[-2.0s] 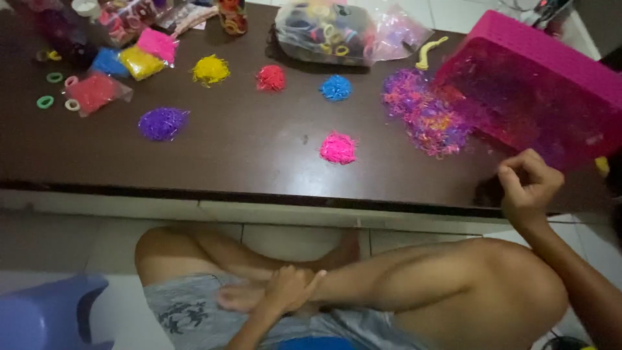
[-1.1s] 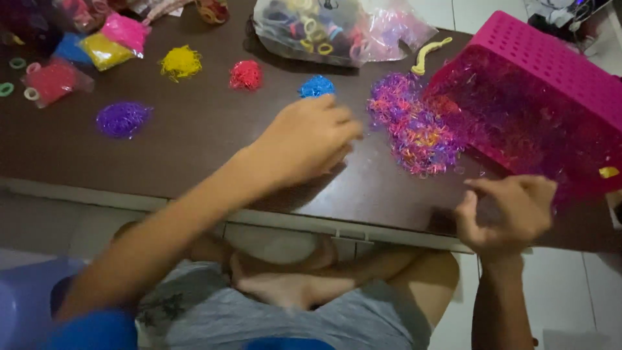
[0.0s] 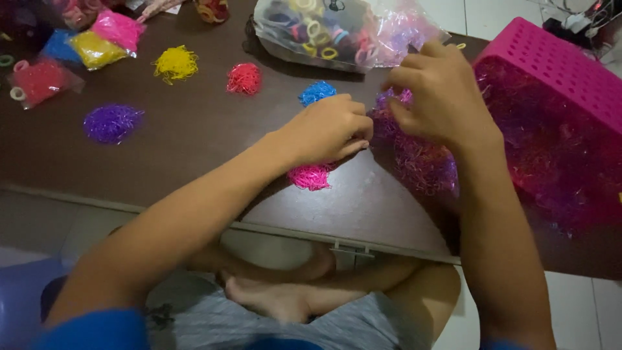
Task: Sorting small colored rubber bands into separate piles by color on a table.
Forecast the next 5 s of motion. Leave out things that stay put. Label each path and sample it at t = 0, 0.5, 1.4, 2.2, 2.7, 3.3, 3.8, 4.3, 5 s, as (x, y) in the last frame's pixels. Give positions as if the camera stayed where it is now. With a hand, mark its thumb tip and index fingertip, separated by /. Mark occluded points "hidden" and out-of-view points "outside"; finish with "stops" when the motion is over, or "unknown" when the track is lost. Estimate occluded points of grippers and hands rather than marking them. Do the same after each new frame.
left hand: (361, 143)/(358, 141) (364, 136)/(357, 131) (77, 101)/(75, 100) (152, 111)/(125, 97) (166, 96)/(138, 73) (359, 96)/(365, 74) (348, 97)/(355, 76) (346, 101)/(351, 79) (350, 119)/(352, 104)
right hand: (394, 93)/(388, 84) (388, 152)/(386, 142) (378, 138)/(381, 132) (376, 138)/(380, 133) (413, 89)/(397, 78) (401, 126)/(404, 115) (400, 116)/(404, 110) (393, 122)/(384, 118) (396, 116)/(391, 113)

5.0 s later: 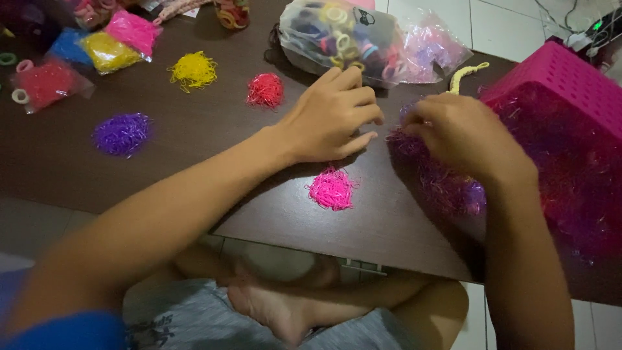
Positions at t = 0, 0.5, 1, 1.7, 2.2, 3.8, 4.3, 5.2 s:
right hand: (417, 130)/(411, 126) (400, 133)/(396, 129) (400, 136)/(395, 132) (410, 141)/(406, 133) (414, 126)/(411, 112) (417, 102)/(408, 96) (410, 125)/(402, 118) (408, 140)/(403, 127)

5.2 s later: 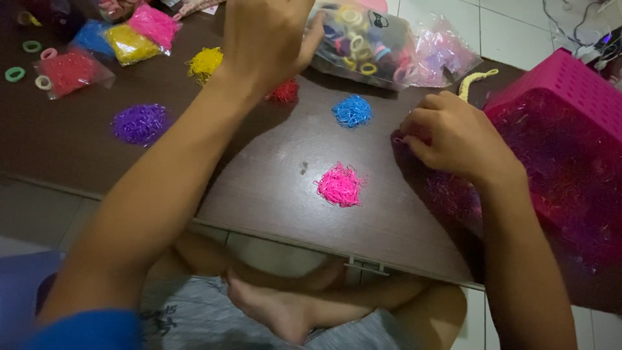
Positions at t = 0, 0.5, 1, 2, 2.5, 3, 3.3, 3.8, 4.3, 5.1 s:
left hand: (316, 1)/outside (316, 10)/outside (316, 12)/outside (379, 110)/(385, 100) (383, 123)/(383, 113) (392, 101)/(377, 104) (318, 45)/(322, 45) (289, 61)/(290, 65) (302, 66)/(298, 57) (307, 70)/(302, 58)
right hand: (414, 141)/(409, 128) (414, 140)/(412, 130) (419, 144)/(413, 134) (423, 138)/(423, 129) (421, 136)/(422, 120) (405, 125)/(407, 118) (412, 123)/(414, 119) (424, 120)/(421, 110) (417, 132)/(414, 120) (415, 135)/(413, 132)

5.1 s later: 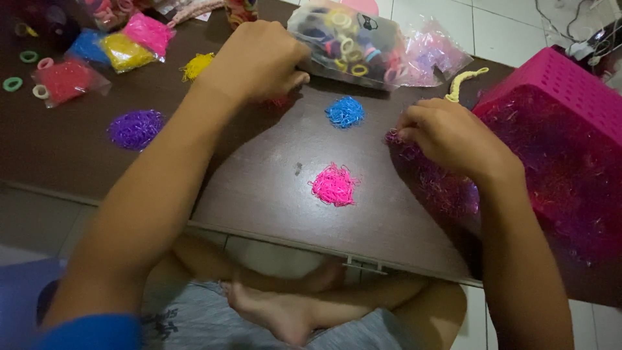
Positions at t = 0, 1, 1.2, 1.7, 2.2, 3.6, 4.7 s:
small pink rubber band: hidden (385, 125) (387, 114) (388, 111) (389, 104) (425, 99) hidden
left hand: (298, 74)/(293, 62) (342, 103)/(340, 93) (374, 132)/(367, 121) (379, 119)/(372, 122) (383, 113)/(371, 115) (371, 102)/(368, 102) (341, 97)/(334, 96)
right hand: (406, 135)/(405, 132) (394, 130)/(395, 126) (395, 120)/(393, 119) (393, 119)/(389, 113) (389, 116)/(388, 109) (429, 113)/(432, 111) (369, 135)/(362, 126)

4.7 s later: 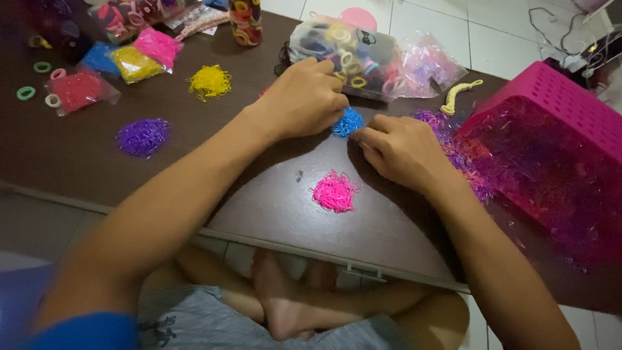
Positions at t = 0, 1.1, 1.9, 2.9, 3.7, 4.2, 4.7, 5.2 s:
left hand: (339, 106)/(333, 105) (335, 104)/(329, 102) (335, 104)/(332, 100) (337, 80)/(331, 75) (358, 117)/(355, 112) (368, 134)/(364, 120) (377, 129)/(369, 128) (143, 70)/(140, 71)
right hand: (367, 143)/(360, 134) (379, 144)/(381, 138) (357, 162)/(354, 159) (415, 126)/(410, 123) (406, 150)/(405, 144) (395, 153)/(398, 141) (385, 142)/(398, 137) (397, 132)/(400, 129)

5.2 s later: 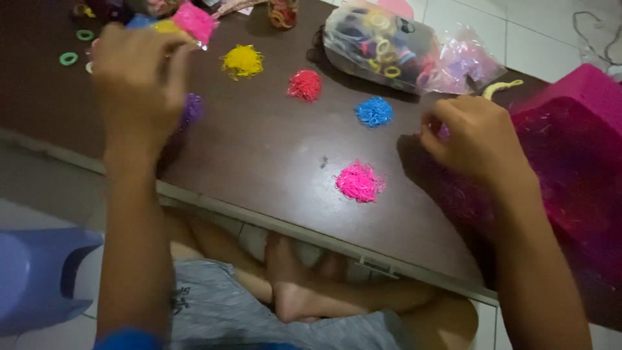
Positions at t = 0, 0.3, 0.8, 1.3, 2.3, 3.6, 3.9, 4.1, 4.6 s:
left hand: (186, 42)/(184, 43) (146, 83)/(154, 79) (185, 100)/(178, 74) (201, 113)/(194, 95) (331, 117)/(332, 82) unknown
right hand: (431, 126)/(435, 124) (428, 125)/(432, 121) (423, 125)/(424, 121) (458, 101)/(452, 98) (436, 124)/(432, 117) (440, 103)/(440, 99) (451, 126)/(443, 114) (444, 129)/(434, 122) (431, 134)/(442, 129)

